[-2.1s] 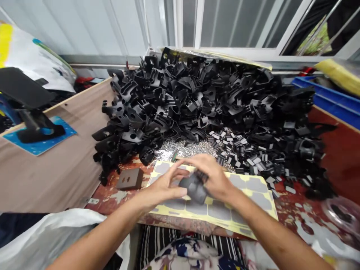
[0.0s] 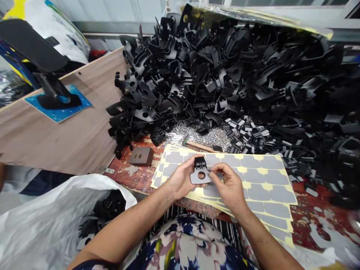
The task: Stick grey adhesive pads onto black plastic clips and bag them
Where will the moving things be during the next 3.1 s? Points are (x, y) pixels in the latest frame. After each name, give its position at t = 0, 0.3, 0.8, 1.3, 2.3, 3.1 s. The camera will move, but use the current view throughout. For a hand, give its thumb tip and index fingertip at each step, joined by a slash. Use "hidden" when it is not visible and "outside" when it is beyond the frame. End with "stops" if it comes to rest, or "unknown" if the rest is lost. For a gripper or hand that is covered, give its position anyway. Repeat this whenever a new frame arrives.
black plastic clip: (200, 167) (200, 166) (189, 175) hidden hidden hidden
grey adhesive pad: (200, 177) (201, 177) (190, 188) hidden hidden hidden
black plastic clip: hidden hidden hidden (203, 122) (179, 158) (189, 165)
grey adhesive pad: (211, 191) (211, 191) (211, 191) (211, 191) (195, 180) (187, 175)
left hand: (196, 156)/(204, 156) (198, 160)/(203, 156) (188, 181)/(191, 166) (114, 213)/(125, 193) (184, 157)/(178, 147) (185, 156)/(191, 154)
right hand: (210, 172)/(212, 171) (211, 172)/(211, 173) (203, 177)/(210, 161) (208, 122)/(201, 114) (208, 181)/(208, 176) (201, 170)/(201, 166)

